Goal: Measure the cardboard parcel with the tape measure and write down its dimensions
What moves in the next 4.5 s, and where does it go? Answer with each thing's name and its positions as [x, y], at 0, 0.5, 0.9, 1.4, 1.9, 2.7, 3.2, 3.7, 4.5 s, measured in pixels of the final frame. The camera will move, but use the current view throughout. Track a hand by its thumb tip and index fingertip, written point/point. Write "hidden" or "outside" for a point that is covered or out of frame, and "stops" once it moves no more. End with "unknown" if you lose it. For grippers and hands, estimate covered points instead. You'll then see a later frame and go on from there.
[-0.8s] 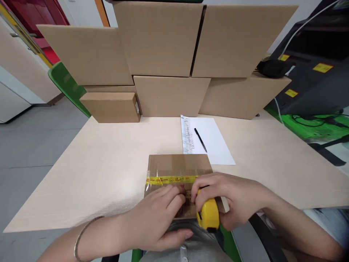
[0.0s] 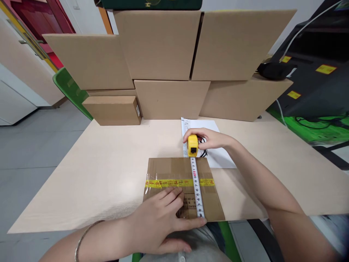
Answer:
cardboard parcel with yellow tape: [183, 187] [183, 187] [186, 185] [185, 181] [190, 176] [187, 180] [179, 183] [178, 181] [181, 192]
yellow tape measure: [193, 145] [235, 187] [253, 185] [158, 165] [244, 160] [157, 166] [198, 170] [197, 186] [197, 186]
black pen: [199, 142] [199, 142] [199, 142] [199, 142] [199, 142] [199, 142] [199, 142] [199, 142] [211, 142]
left hand: [193, 257]/[205, 220] [150, 172]/[147, 157] [153, 178]/[154, 151] [157, 208]/[140, 161] [158, 204]/[155, 169] [156, 203]/[142, 159] [153, 157]/[156, 157] [153, 159]/[154, 160] [154, 165]/[157, 163]
right hand: [198, 150]/[185, 146] [232, 195]/[224, 184] [255, 189]/[243, 175] [159, 173]/[159, 164] [244, 166]/[233, 157] [160, 175]/[159, 163] [199, 161]/[197, 157] [203, 142]/[207, 149] [190, 149]/[197, 151]

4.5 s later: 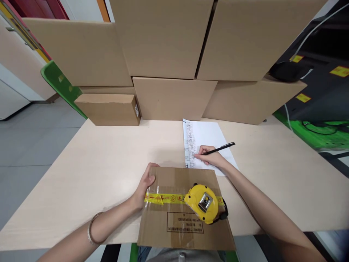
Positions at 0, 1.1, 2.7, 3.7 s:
yellow tape measure: [203, 203] [203, 203] [149, 192] [239, 187]
black pen: [217, 149] [214, 146] [203, 149] [203, 149]
left hand: [154, 176]/[157, 171] [155, 175]/[158, 172] [139, 170]/[156, 173] [153, 185]/[162, 178]
right hand: [193, 154]/[200, 157] [195, 153]/[195, 153] [145, 199]/[139, 188] [234, 194]/[229, 178]

